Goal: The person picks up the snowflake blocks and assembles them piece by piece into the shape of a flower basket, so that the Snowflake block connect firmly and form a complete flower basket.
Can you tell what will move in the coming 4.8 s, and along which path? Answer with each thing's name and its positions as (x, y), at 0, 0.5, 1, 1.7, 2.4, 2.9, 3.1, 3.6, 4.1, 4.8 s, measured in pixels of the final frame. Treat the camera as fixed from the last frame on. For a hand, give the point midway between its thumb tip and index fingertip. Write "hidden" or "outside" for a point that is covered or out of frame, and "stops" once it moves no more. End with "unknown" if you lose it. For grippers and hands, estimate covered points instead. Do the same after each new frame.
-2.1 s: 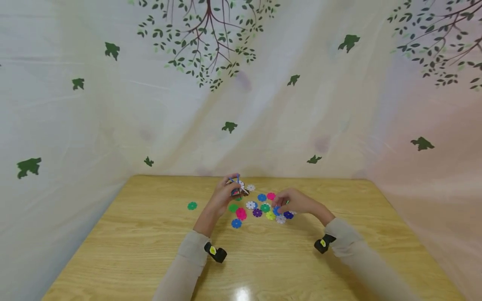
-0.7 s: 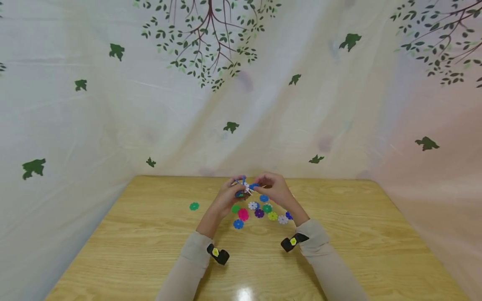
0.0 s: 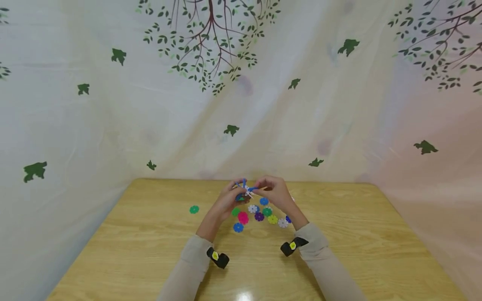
light blue snowflake block: (252, 190) (252, 190) (252, 188) (251, 187) (248, 180) stops
right hand: (254, 188) (253, 190) (254, 189) (253, 188) (260, 198) (288, 216) (290, 220) (288, 221) (284, 222) (278, 220)

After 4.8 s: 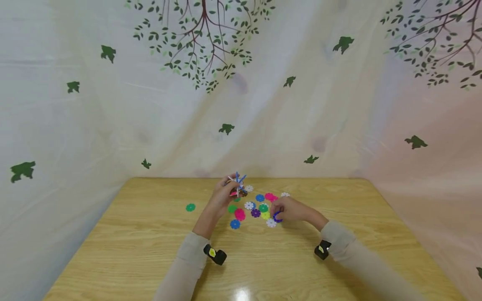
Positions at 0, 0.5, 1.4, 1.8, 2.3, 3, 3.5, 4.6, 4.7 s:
light blue snowflake block: (242, 178) (243, 179) (248, 179) (247, 179) (247, 179) (250, 184) (249, 188) hidden hidden
dark blue snowflake block: (277, 217) (259, 189) (251, 183) (251, 184) (252, 184) (252, 189) (251, 194) hidden hidden
right hand: (275, 217) (261, 188) (254, 181) (253, 182) (254, 182) (257, 190) (273, 212) (273, 221) (273, 222)

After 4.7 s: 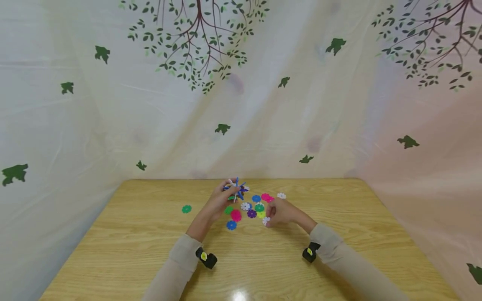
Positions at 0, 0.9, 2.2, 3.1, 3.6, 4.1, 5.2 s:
white snowflake block: (266, 221) (255, 184) (245, 184) (243, 185) (241, 183) (241, 184) (245, 193)
green snowflake block: (259, 208) (259, 208) (259, 208) (259, 208) (259, 208) (258, 207) (250, 180)
right hand: (269, 222) (256, 182) (247, 181) (245, 181) (255, 197) (259, 208) (250, 178)

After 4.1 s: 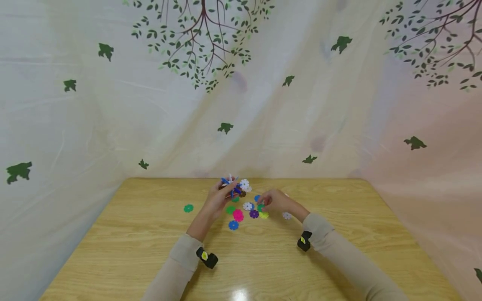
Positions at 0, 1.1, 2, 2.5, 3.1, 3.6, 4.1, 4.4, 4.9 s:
white snowflake block: (244, 184) (248, 192) (248, 193) (243, 196) (236, 199) stops
green snowflake block: (261, 207) (253, 180) (248, 182) (245, 185) (242, 191) (243, 192) (245, 193) stops
yellow snowflake block: (264, 215) (264, 215) (264, 215) (264, 215) (264, 215) (264, 215) (266, 216) (267, 217) (253, 184)
right hand: (261, 207) (253, 177) (249, 180) (247, 184) (253, 198) (263, 216) (266, 218) (266, 212) (256, 182)

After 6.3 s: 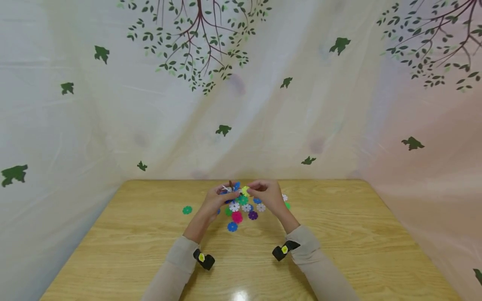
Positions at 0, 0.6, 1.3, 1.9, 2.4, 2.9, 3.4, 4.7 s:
white snowflake block: (234, 206) (235, 208) (226, 200) (225, 200) (224, 202) (224, 202) (224, 201) (227, 204)
green snowflake block: (242, 200) (244, 201) (235, 200) (234, 200) (233, 201) (233, 200) (233, 201) (236, 204)
purple snowflake block: (252, 215) (252, 215) (252, 215) (252, 215) (252, 217) (253, 220) (251, 208) (245, 185)
right hand: (249, 188) (248, 189) (247, 193) (254, 214) (255, 217) (255, 220) (252, 206) (247, 183)

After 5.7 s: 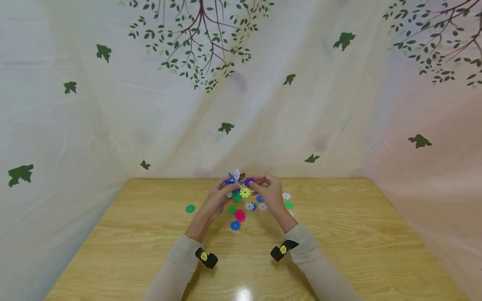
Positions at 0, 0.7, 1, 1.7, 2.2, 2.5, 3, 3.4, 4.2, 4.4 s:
yellow snowflake block: (245, 192) (235, 197) stops
purple snowflake block: (249, 182) (243, 192) (245, 193) stops
white snowflake block: (289, 216) (289, 216) (289, 216) (288, 216) (276, 208) (259, 187) (251, 184) stops
right hand: (251, 181) (256, 193) (277, 206) (289, 217) (276, 206) (259, 184) (252, 180) (250, 182) stops

